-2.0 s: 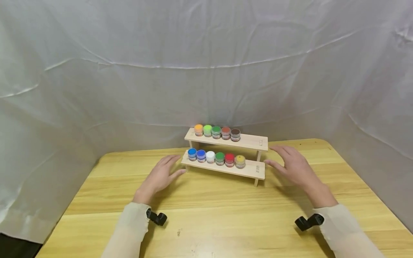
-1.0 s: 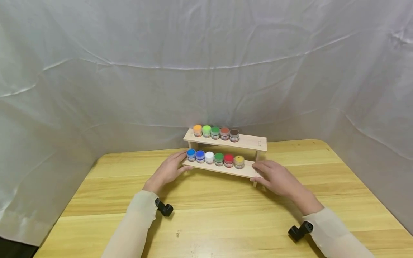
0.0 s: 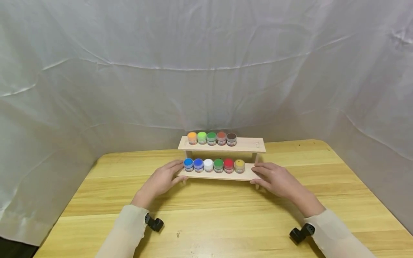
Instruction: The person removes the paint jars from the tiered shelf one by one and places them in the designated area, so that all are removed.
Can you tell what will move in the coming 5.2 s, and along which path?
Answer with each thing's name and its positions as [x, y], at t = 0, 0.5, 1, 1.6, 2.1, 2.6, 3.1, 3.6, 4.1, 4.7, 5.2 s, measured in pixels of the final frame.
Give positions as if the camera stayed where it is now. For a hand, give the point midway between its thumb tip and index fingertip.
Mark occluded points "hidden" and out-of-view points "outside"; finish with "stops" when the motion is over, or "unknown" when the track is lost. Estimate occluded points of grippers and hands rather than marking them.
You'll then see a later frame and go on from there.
orange paint jar: [192, 138] [192, 138] [192, 138] [192, 138] [192, 138] [192, 138] [192, 138] [192, 138] [191, 138] [183, 142] [185, 148]

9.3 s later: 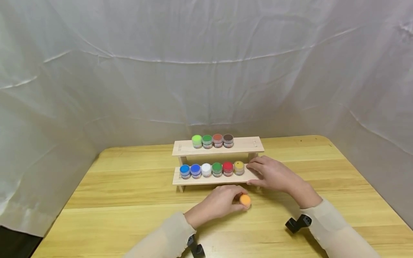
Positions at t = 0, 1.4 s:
left hand: [249, 201] [218, 161]

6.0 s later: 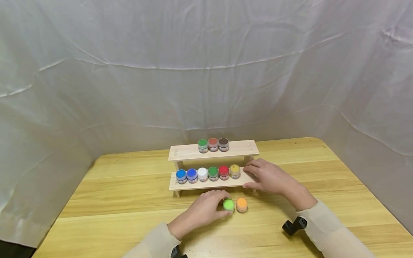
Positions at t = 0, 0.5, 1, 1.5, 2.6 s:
left hand: [233, 206] [233, 204] [227, 189] [215, 160] [207, 144]

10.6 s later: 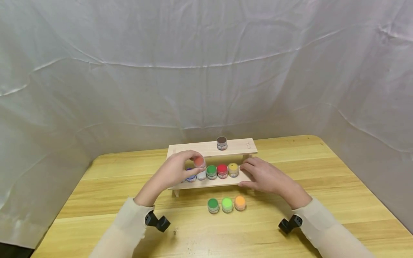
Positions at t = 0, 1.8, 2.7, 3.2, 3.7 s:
reddish-brown paint jar: [199, 163] [198, 202] [199, 207] stops
left hand: [204, 165] [202, 205] [203, 208] [202, 201] [208, 180]

